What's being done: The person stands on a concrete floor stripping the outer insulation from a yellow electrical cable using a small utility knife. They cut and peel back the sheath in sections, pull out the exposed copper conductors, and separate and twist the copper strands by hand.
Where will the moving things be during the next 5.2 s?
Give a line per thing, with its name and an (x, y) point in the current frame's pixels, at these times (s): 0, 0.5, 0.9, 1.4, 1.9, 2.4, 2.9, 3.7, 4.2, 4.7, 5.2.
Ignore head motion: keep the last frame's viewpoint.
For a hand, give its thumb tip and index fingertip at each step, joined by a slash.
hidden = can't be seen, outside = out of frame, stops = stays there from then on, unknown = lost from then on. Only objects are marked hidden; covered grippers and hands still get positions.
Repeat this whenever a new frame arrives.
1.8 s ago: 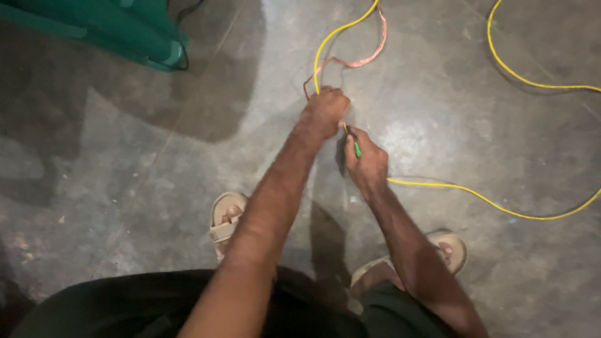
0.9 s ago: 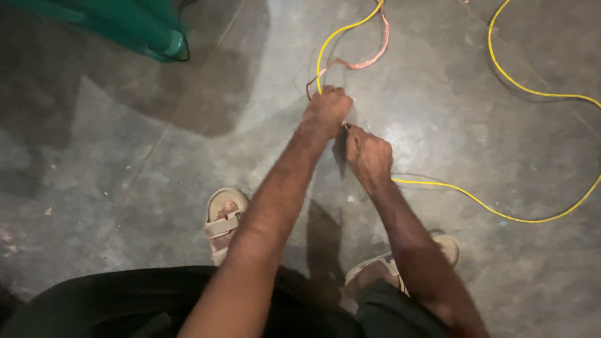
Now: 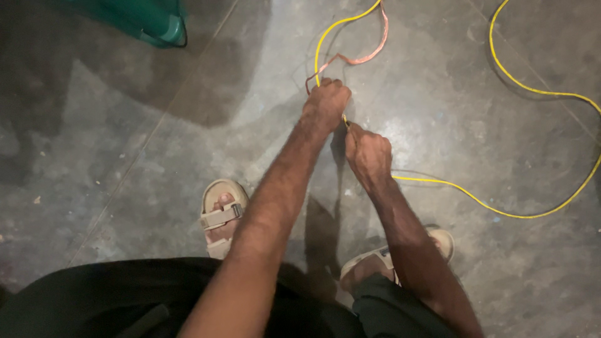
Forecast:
right hand: (349, 132)/(348, 128) (349, 129)/(353, 132) (349, 129)/(351, 132) (350, 131)/(349, 132) (350, 138)/(353, 143) (352, 130)/(354, 128) (349, 131)/(352, 133) (349, 131)/(353, 126) (348, 131)/(353, 132) stops

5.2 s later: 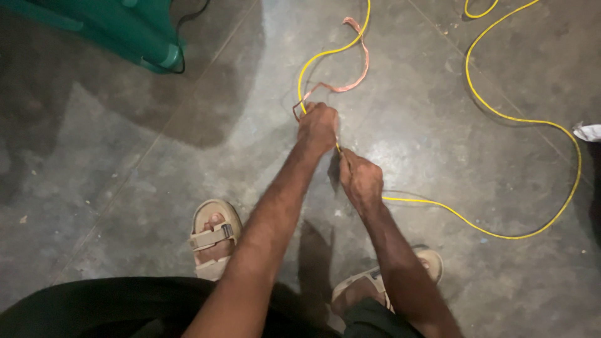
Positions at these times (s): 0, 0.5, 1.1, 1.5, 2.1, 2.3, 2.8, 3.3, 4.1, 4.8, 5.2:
yellow electrical cable with exposed copper end: (441, 205) (446, 207) (446, 209) (448, 212) (448, 215) (450, 214) (451, 212) (436, 211) (388, 194) (428, 178) (374, 202)
small green-handled utility knife: (347, 161) (343, 155) (344, 159) (347, 164) (359, 163) (363, 163) (374, 162) (380, 169) (385, 180) stops
left hand: (329, 128)/(332, 123) (332, 134)/(333, 123) (331, 125)/(334, 119) (330, 125)/(334, 117) (328, 122)/(333, 119) (329, 120)/(332, 116) (334, 135)/(332, 119) (316, 152)/(329, 147) (370, 226)/(354, 201) (312, 194)/(319, 183) (366, 208)/(376, 171)
right hand: (342, 156)/(342, 155) (343, 155)/(347, 160) (344, 160)/(344, 161) (345, 164)/(346, 166) (345, 171)/(347, 175) (346, 169)/(348, 170) (369, 170)/(374, 154) (370, 189)/(380, 167) (416, 163)/(411, 169) (488, 125)/(478, 138) (411, 174)/(405, 158)

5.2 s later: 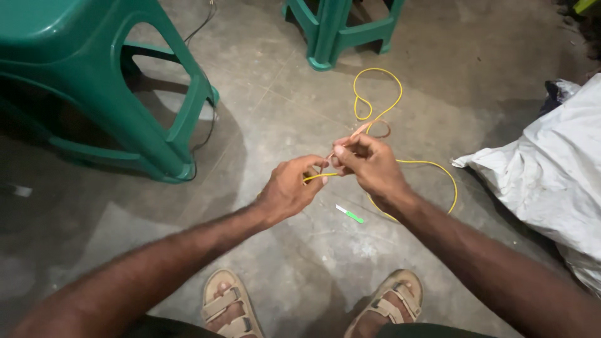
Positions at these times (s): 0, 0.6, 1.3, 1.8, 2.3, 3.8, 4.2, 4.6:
yellow electrical cable with exposed copper end: (331, 175) (339, 193) (330, 223) (358, 196) (378, 249) (394, 238) (378, 221) (373, 215)
small green-handled utility knife: (350, 214) (350, 214) (350, 214) (350, 214) (350, 214) (354, 216) (324, 193) (316, 194)
left hand: (327, 179)/(327, 162) (288, 163)/(286, 161) (279, 176)/(272, 188) (287, 130)/(289, 135) (290, 184)/(287, 184) (299, 193)/(299, 188) stops
right hand: (338, 148)/(335, 147) (338, 208)/(340, 200) (334, 233)/(359, 236) (374, 205)/(370, 219) (339, 241)/(342, 239) (351, 219)/(352, 215) (323, 196)/(324, 191) (311, 195)/(314, 194)

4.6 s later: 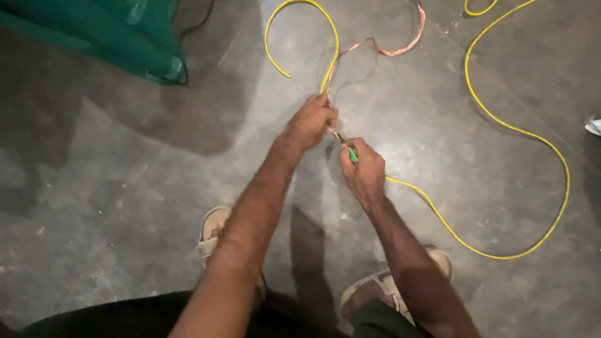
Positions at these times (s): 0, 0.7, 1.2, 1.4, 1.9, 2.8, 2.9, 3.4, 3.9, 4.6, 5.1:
yellow electrical cable with exposed copper end: (423, 194) (421, 187) (424, 185) (425, 185) (428, 194) (430, 205) (432, 206) (428, 204) stops
small green-handled utility knife: (349, 150) (347, 144) (343, 142) (343, 141) (341, 143) (346, 151) (347, 151) (349, 151) (342, 143) (339, 144) (343, 148)
right hand: (343, 146)/(347, 144) (340, 141)/(344, 139) (341, 145)/(340, 135) (342, 147)/(340, 134) (344, 152)/(341, 139) (348, 159)/(345, 145) (349, 158)/(347, 146) (344, 150)/(345, 138) (342, 147)/(342, 136) (342, 153)/(339, 139) (345, 154)/(343, 143)

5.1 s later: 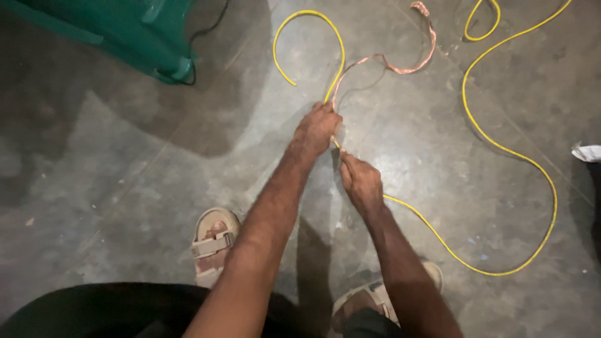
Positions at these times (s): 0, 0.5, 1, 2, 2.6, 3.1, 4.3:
yellow electrical cable with exposed copper end: (420, 216) (431, 223) (395, 201) (355, 311) (461, 203) (446, 242) (395, 244)
small green-handled utility knife: (342, 157) (388, 172) (399, 200) stops
short strip of yellow insulation: hidden hidden hidden hidden (281, 309) (319, 164) (189, 177)
left hand: (331, 127)/(335, 127) (327, 132)/(334, 129) (388, 192)/(396, 179) (298, 268)/(284, 229) (343, 286)/(347, 271) (296, 185)/(287, 176) (366, 287)/(399, 258)
right hand: (343, 163)/(342, 152) (383, 174)/(390, 162) (418, 185)/(401, 171) (314, 192)/(305, 184) (557, 85)/(537, 96) (585, 126)/(541, 141) (400, 146)/(389, 184)

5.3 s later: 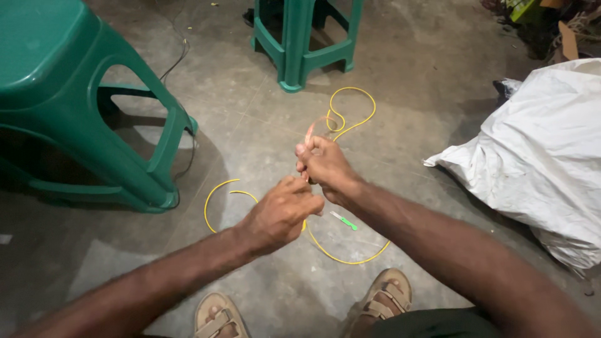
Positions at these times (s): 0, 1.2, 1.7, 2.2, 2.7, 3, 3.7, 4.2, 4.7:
yellow electrical cable with exposed copper end: (307, 221) (312, 216) (312, 184) (294, 174) (302, 165) (305, 187) (305, 181) (306, 180) (300, 195)
left hand: (303, 211)/(313, 213) (295, 180)/(296, 180) (260, 147)/(273, 147) (240, 149)/(252, 156) (263, 161)/(252, 149) (265, 176)/(262, 168) (263, 164)/(269, 173) (273, 189)/(276, 183) (264, 188)/(266, 191)
right hand: (299, 149)/(302, 156) (292, 151)/(283, 167) (300, 150)/(296, 155) (303, 179)/(310, 194) (318, 167)/(317, 179) (316, 185)/(320, 200) (316, 180)/(321, 197) (317, 179)/(320, 196) (311, 200)/(315, 210)

